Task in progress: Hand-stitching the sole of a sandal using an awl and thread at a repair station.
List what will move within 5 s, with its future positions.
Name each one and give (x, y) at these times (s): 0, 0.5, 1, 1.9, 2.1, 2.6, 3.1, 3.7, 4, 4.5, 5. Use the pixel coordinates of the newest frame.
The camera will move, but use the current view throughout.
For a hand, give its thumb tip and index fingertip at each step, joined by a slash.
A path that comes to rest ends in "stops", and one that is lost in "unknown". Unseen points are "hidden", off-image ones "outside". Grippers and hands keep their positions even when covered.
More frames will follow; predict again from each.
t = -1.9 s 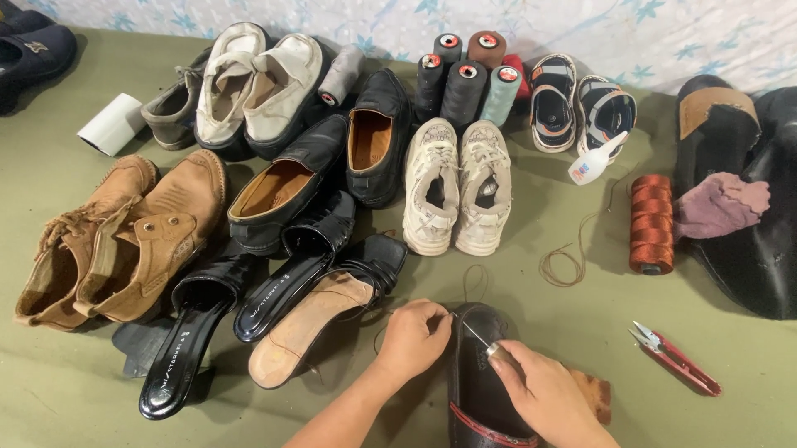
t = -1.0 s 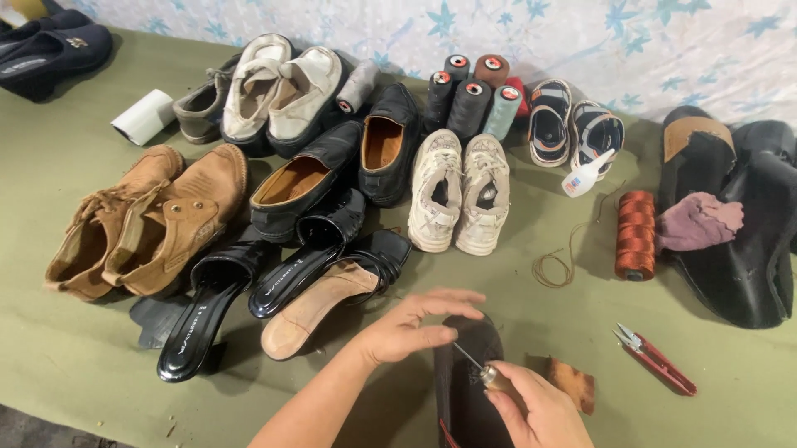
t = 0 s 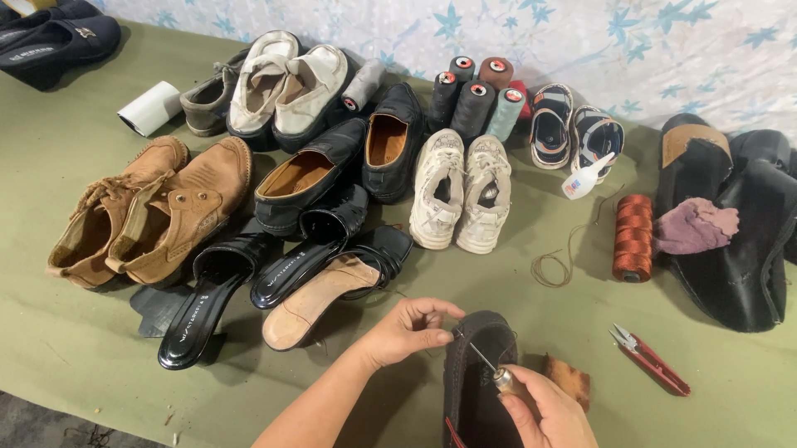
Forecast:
wooden-handled stitching awl: (502, 376) (493, 361) (496, 362) (500, 380) (501, 385) (503, 388) (500, 388) (503, 392) (504, 391) (502, 394) (544, 439)
length of brown stitching thread: (446, 326) (435, 310) (400, 314) (401, 311) (401, 311) (401, 311) (401, 311) (401, 311) (401, 311) (401, 311) (488, 358)
left hand: (450, 337)/(462, 316) (418, 306)/(442, 290) (483, 348)/(494, 307) (466, 351)/(487, 320) (466, 352)/(488, 321) (466, 353)/(489, 323) (469, 355)/(489, 322) (470, 357)/(490, 323) (469, 356)/(492, 325) (470, 355)/(492, 323) (469, 359)/(489, 318)
right hand: (507, 396)/(506, 367) (499, 374)/(496, 363) (504, 374)/(497, 362) (506, 384)/(492, 376) (507, 389)/(493, 382) (510, 389)/(492, 395) (501, 389)/(491, 384) (513, 397)/(494, 382) (516, 390)/(491, 390) (505, 410)/(507, 375) outside/(541, 427)

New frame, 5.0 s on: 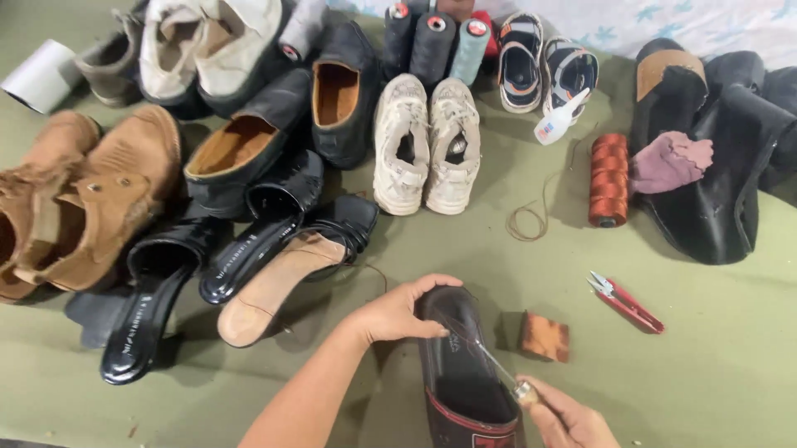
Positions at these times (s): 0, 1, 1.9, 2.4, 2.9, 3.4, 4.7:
wooden-handled stitching awl: (523, 392) (567, 339) (573, 279) stops
black slide sandal with red-trimmed strap: (466, 373) (474, 370) (463, 363) (462, 361) (464, 359) (463, 360) (508, 403)
length of brown stitching thread: (463, 326) (414, 315) (433, 342) (423, 322) (414, 299) (412, 298) (570, 244)
left hand: (443, 333)/(461, 287) (462, 351)/(457, 357) (454, 356)/(467, 357) (453, 351)/(462, 352) (405, 313)/(416, 294) (391, 300)/(388, 304) unknown
right hand: (534, 404)/(520, 384) (573, 352)/(570, 334) (517, 392)/(499, 394) (612, 370)/(608, 370) (737, 368)/(715, 379) (468, 388)/(463, 387) unknown

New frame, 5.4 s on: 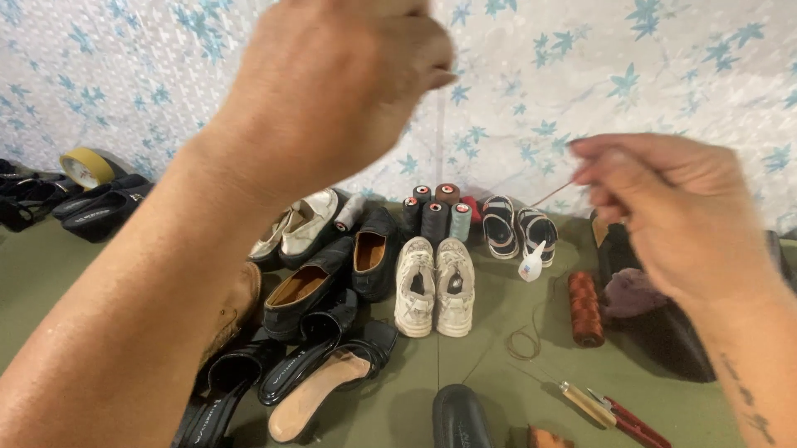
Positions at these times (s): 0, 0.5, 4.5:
black slide sandal with red-trimmed strap: (462, 423) (462, 423) (467, 447)
length of brown stitching thread: (440, 348) (415, 380) (430, 375)
left hand: (450, 71)/(431, 70) (347, 344)/(350, 338) (405, 421)/(409, 428)
right hand: (606, 174)/(584, 158) (593, 369)/(602, 331) outside

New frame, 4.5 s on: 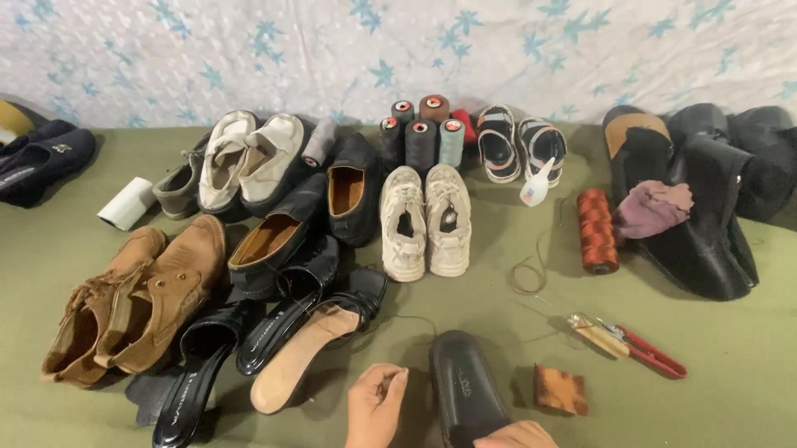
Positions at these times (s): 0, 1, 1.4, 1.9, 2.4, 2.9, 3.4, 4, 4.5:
wooden-handled stitching awl: (585, 329) (585, 329) (574, 321) (624, 316) (549, 366) (461, 425) (467, 411) (488, 378) (485, 380)
length of brown stitching thread: (426, 324) (423, 326) (423, 326) (422, 324) (491, 335) (424, 336) (420, 335) stops
left hand: (403, 374)/(407, 379) (426, 338)/(427, 347) (422, 344)/(428, 346) (445, 357)/(435, 342) (435, 347)/(432, 336) (427, 357)/(429, 358) (412, 343)/(414, 349) (445, 367)/(429, 346) (440, 366)/(433, 352)
right hand: outside/(472, 446) outside/(471, 443) (577, 343)/(576, 332) (631, 347)/(636, 319) outside (458, 438)/(462, 414) (464, 428)/(469, 413) (493, 392)/(486, 363) (490, 390)/(478, 368)

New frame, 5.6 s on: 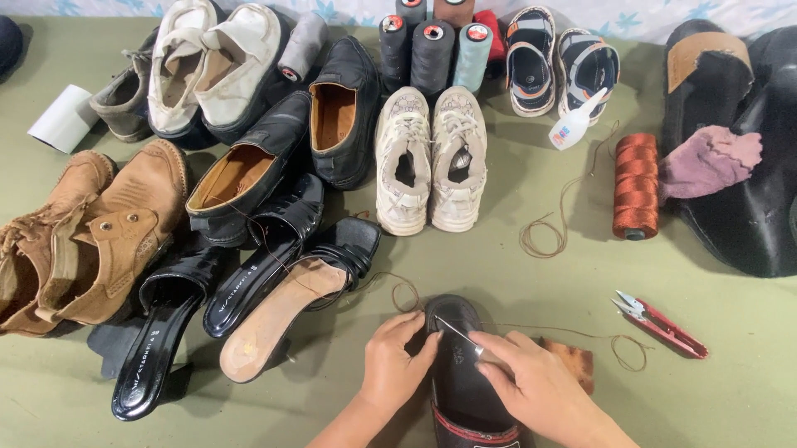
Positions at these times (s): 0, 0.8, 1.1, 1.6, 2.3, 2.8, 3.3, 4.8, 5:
wooden-handled stitching awl: (481, 351) (476, 346) (472, 342) (467, 339) (476, 336) (482, 342) (484, 346) (490, 357) (490, 361)
black slide sandal with red-trimmed strap: (464, 378) (466, 374) (462, 374) (461, 375) (472, 375) (479, 385) (479, 385) (479, 392) (481, 395)
length of brown stitching thread: (410, 296) (410, 296) (410, 296) (410, 296) (412, 299) (430, 301) (441, 306) (425, 304) (419, 302)
left hand: (437, 336)/(425, 317) (435, 338)/(425, 316) (434, 338)/(425, 316) (433, 338)/(424, 315) (427, 320)/(430, 310) (430, 297)/(436, 303) (445, 300)/(439, 305) (454, 342)/(454, 297) (454, 343)/(457, 305)
right hand: (485, 367)/(471, 333) (480, 355)/(475, 334) (475, 349)/(470, 331) (470, 349)/(463, 329) (481, 344)/(472, 325) (489, 350)/(478, 334) (490, 355)/(481, 336) (503, 360)/(486, 348) (504, 362)/(484, 353)

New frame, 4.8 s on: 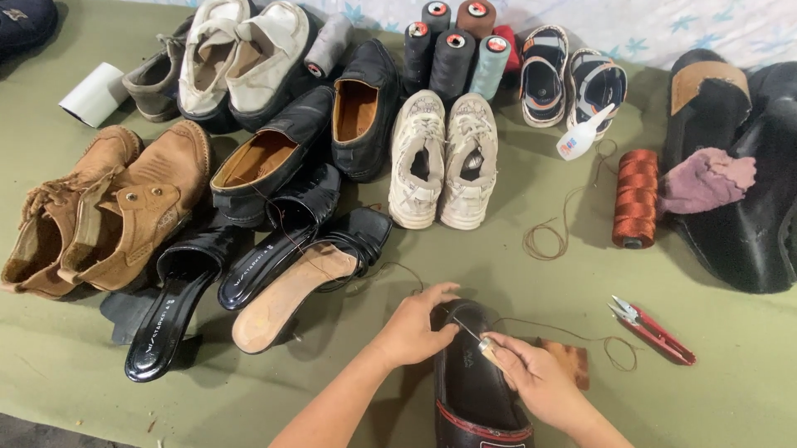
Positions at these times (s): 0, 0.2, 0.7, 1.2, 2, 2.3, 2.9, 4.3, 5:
wooden-handled stitching awl: (487, 347) (487, 351) (490, 359) (488, 364) (510, 374) (507, 364) (503, 359) (504, 359) (547, 263)
length of brown stitching thread: (430, 291) (424, 289) (427, 290) (451, 322) (462, 324) (461, 315) stops
left hand: (455, 328)/(457, 288) (455, 329)/(459, 295) (454, 329)/(460, 302) (454, 330)/(460, 306) (452, 324)/(453, 309) (460, 314)/(457, 306) (458, 310)/(455, 312) (457, 318)/(449, 326) (458, 323)/(455, 327)
right hand: (500, 349)/(483, 339) (501, 351)/(481, 344) (506, 355)/(481, 349) (498, 375)/(490, 351) (521, 387)/(512, 359) (519, 376)/(509, 348) (514, 372)/(506, 343) (515, 371)/(507, 345) (550, 286)/(556, 263)

